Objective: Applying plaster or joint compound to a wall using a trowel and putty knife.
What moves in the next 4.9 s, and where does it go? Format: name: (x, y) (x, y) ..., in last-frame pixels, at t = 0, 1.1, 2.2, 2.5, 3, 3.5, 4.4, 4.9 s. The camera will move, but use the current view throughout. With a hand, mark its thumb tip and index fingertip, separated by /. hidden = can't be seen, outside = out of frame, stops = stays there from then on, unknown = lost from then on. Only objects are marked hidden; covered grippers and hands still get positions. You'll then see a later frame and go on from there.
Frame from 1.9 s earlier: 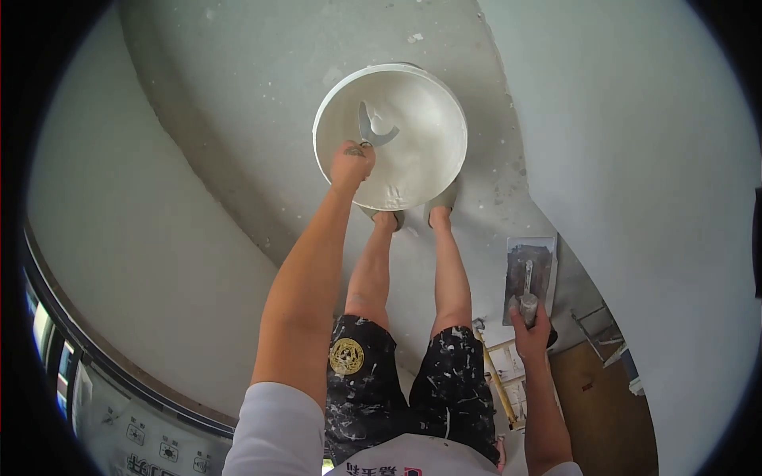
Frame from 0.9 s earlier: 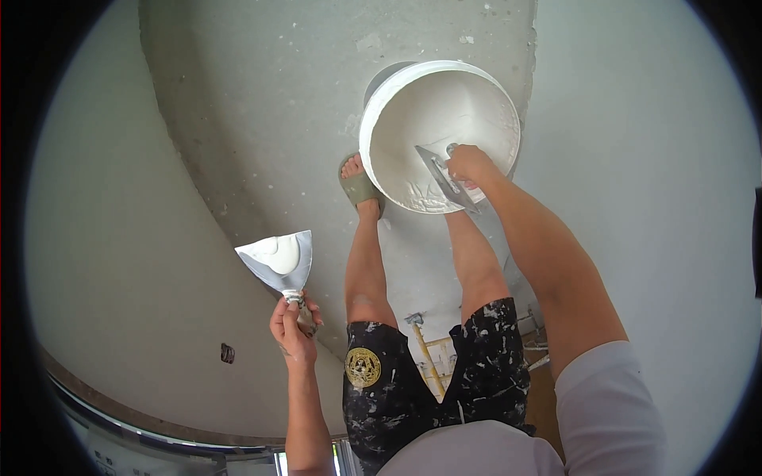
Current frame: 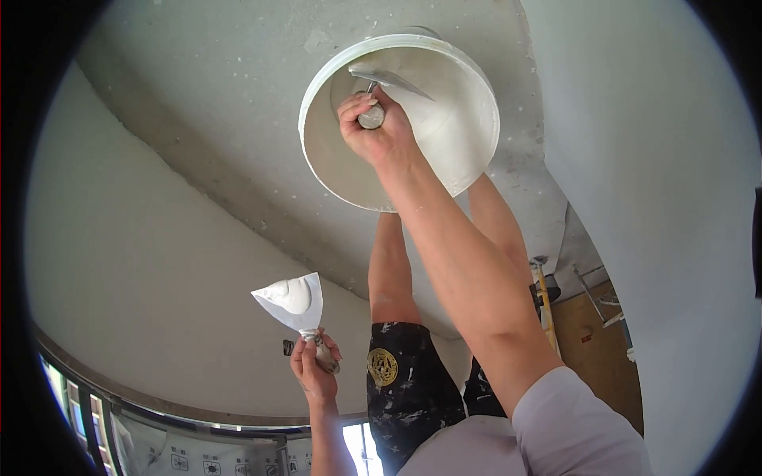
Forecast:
putty knife with wide steel blade: (302, 318) (413, 178) (397, 299) (396, 304) (390, 304) (458, 281) (411, 222) (427, 223)
rectangular steel plastering trowel: (387, 86) (500, 187) (388, 83) (456, 132) (430, 173) (450, 176) (402, 159) (463, 184)
left hand: (310, 339)/(323, 331) (415, 190)/(425, 206) (402, 329)/(413, 330) (399, 329)/(410, 334) (388, 328)/(401, 332) (447, 300)/(477, 306) (412, 243)/(425, 255) (420, 242)/(450, 247)
right hand: (374, 94)/(368, 101) (515, 216)/(523, 198) (393, 116)/(379, 103) (438, 115)/(427, 93) (441, 154)/(443, 153) (483, 175)/(461, 167) (430, 182)/(403, 154) (494, 168)/(473, 169)

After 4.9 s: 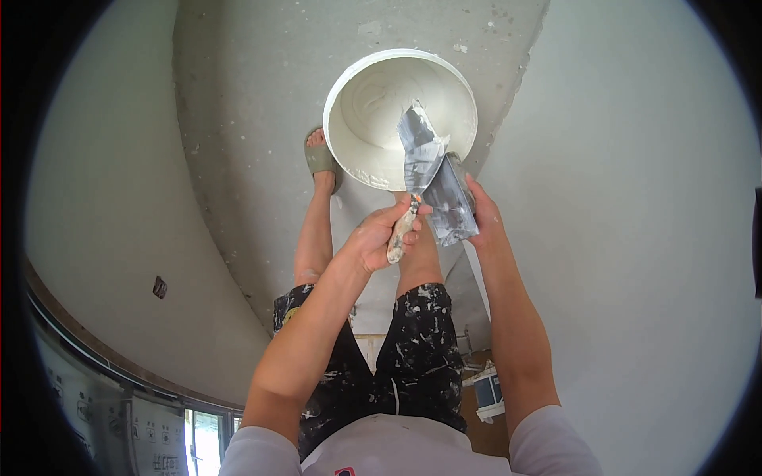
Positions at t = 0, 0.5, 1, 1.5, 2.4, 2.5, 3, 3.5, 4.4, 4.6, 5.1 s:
putty knife with wide steel blade: (418, 181) (380, 162) (369, 112) (373, 100) (362, 177) (345, 233) (263, 328) (224, 292) (218, 264) (217, 258) (234, 279)
rectangular steel plastering trowel: (439, 176) (441, 169) (455, 206) (471, 204) (456, 193) (422, 198) (299, 293) (239, 298) (88, 170) (85, 172) (79, 231)
left hand: (404, 194)/(425, 209) (378, 177)/(383, 194) (366, 125)/(368, 142) (374, 105)/(367, 118) (338, 196)/(341, 182) (321, 238)/(324, 222) (244, 321)/(234, 333) (233, 304)/(226, 300) (228, 274)/(231, 270) (227, 270)/(229, 266) (243, 287)/(245, 283)
right hand: (471, 173)/(451, 170) (448, 191)/(463, 164) (475, 242)/(484, 221) (480, 248)/(490, 237) (463, 181)/(450, 179) (428, 184)/(411, 176) (331, 291)/(321, 277) (229, 291)/(234, 296) (89, 170)/(82, 174) (85, 174)/(80, 174) (85, 228)/(85, 222)

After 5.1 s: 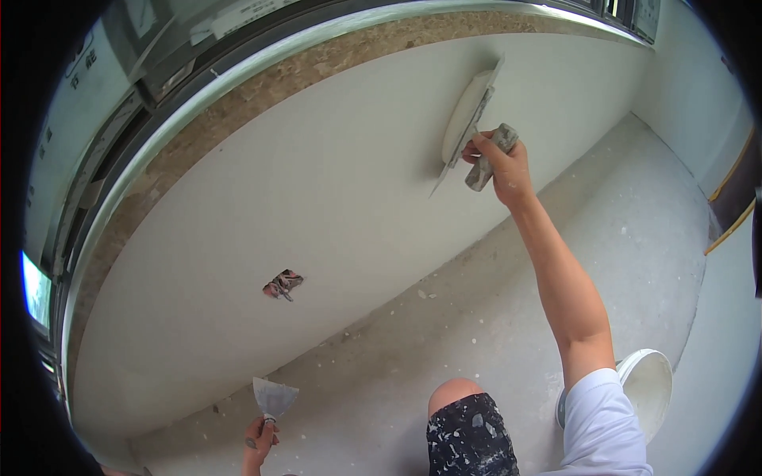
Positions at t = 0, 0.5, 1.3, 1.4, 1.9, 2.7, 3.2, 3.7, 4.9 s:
putty knife with wide steel blade: (273, 406) (266, 417) (259, 436) (255, 444) (237, 447) (358, 368) (371, 322) (338, 335) (291, 374)
rectangular steel plastering trowel: (469, 124) (263, 220) (126, 335) (120, 343) (156, 396) (413, 310) (446, 295) (385, 350) (311, 261)
left hand: (271, 425)/(275, 425) (266, 434)/(271, 433) (264, 451)/(269, 449) (262, 459)/(267, 456) (244, 462)/(250, 457) (341, 386)/(349, 392) (356, 343)/(375, 345) (346, 356)/(340, 344) (288, 397)/(283, 390)
right hand: (476, 138)/(473, 140) (270, 245)/(277, 244) (135, 356)/(146, 351) (130, 365)/(136, 357) (166, 398)/(173, 388) (402, 324)/(397, 297) (466, 305)/(459, 317) (392, 380)/(380, 354) (299, 296)/(306, 300)

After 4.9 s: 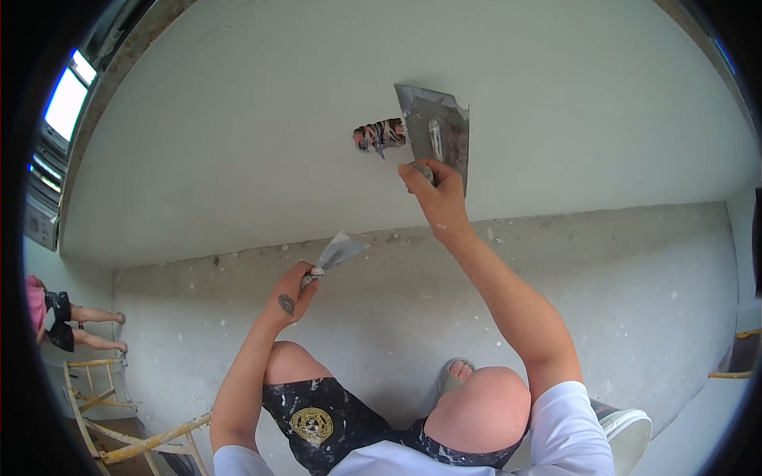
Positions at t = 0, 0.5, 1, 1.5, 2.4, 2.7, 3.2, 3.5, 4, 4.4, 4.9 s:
putty knife with wide steel blade: (331, 258) (302, 261) (336, 244) (430, 277) (370, 238) (289, 272) (280, 314) (283, 344) (279, 327) (283, 325) (274, 310)
rectangular steel plastering trowel: (436, 137) (551, 127) (551, 157) (533, 216) (461, 265) (446, 180) (405, 175) (329, 191) (410, 189) (413, 173) (398, 222)
left hand: (316, 283)/(313, 273) (294, 288)/(290, 282) (318, 273)/(323, 269) (400, 289)/(403, 297) (334, 248)/(339, 233) (271, 288)/(270, 277) (275, 335)/(270, 327) (284, 363)/(280, 358) (285, 346)/(283, 344) (289, 343)/(286, 340) (279, 331)/(284, 327)
right hand: (402, 170)/(404, 179) (548, 149)/(535, 137) (561, 189)/(569, 187) (509, 230)/(509, 215) (450, 252)/(431, 251) (444, 197)/(447, 195) (404, 192)/(412, 198) (329, 210)/(341, 213) (435, 206)/(424, 196) (438, 185)/(427, 176) (418, 226)/(416, 217)

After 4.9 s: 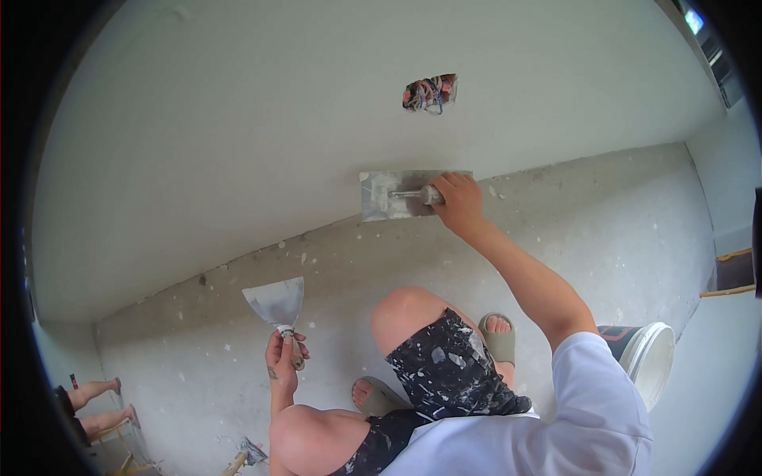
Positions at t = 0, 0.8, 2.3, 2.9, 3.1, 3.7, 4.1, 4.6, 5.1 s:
putty knife with wide steel blade: (280, 313) (359, 273) (301, 267) (272, 247) (273, 245) (246, 253) (179, 285) (368, 262) (326, 228)
rectangular steel plastering trowel: (413, 194) (411, 253) (424, 245) (376, 173) (382, 125) (364, 106) (252, 183) (452, 224) (426, 173)
left hand: (288, 337)/(293, 332) (337, 306)/(355, 314) (292, 297)/(301, 286) (266, 274)/(280, 276) (266, 272)/(280, 275) (240, 282)/(258, 282) (190, 317)/(211, 299) (342, 291)/(355, 298) (312, 266)/(324, 262)
right hand: (434, 197)/(433, 186) (418, 246)/(433, 233) (409, 239)/(404, 223) (402, 209)/(406, 195) (406, 154)/(420, 152) (376, 145)/(391, 147) (284, 212)/(292, 197) (428, 241)/(424, 226) (493, 213)/(471, 255)

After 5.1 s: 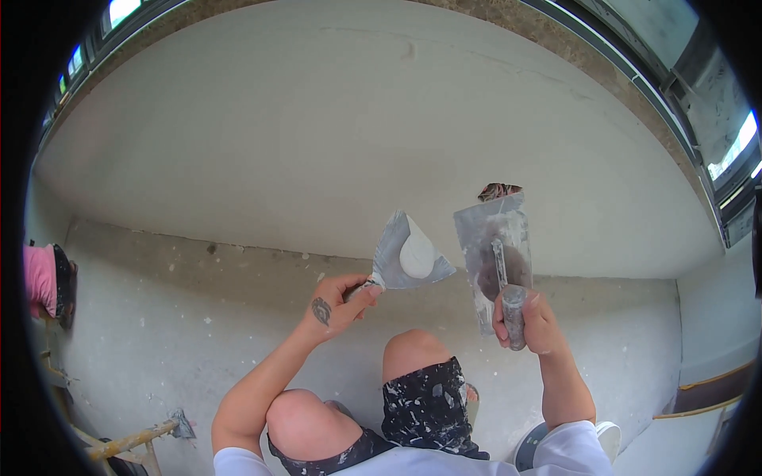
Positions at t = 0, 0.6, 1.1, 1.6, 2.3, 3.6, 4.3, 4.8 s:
putty knife with wide steel blade: (396, 264) (387, 258) (390, 264) (398, 269) (396, 273) (446, 277) (324, 286) (286, 310)
rectangular steel plastering trowel: (497, 257) (521, 241) (539, 204) (541, 184) (550, 129) (451, 300) (441, 275) (358, 305)
left hand: (376, 288)/(381, 289) (372, 286)/(377, 291) (370, 287)/(376, 296) (375, 289)/(380, 298) (374, 295)/(378, 306) (433, 275)/(448, 262) (306, 311)/(317, 319) (265, 336)/(279, 346)
right hand: (533, 294)/(500, 318) (497, 268)/(508, 250) (519, 233)/(527, 221) (527, 227)/(532, 203) (552, 181)/(550, 158) (469, 283)/(447, 279) (446, 268)/(419, 263) (365, 300)/(377, 294)

